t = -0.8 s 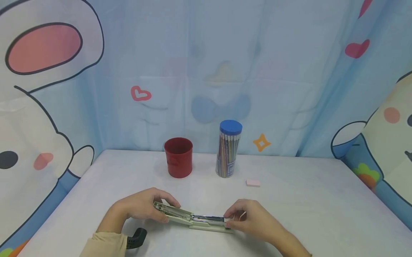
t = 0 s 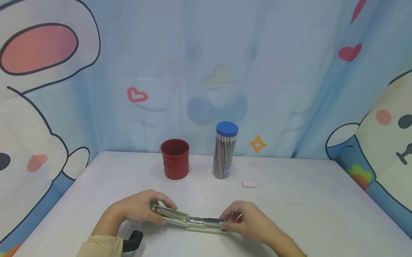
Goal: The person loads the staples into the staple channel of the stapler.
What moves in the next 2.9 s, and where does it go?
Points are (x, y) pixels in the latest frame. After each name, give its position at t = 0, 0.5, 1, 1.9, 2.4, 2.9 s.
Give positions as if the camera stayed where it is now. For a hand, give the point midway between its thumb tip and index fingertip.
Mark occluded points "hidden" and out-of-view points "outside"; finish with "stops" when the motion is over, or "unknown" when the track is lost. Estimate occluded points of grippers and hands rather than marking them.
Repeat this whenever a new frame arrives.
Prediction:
pale green stapler: (189, 222) (190, 222) (190, 222) (192, 222) (198, 220) (205, 220)
left hand: (183, 213) (183, 213) (183, 214) (187, 207) (201, 198) (218, 202)

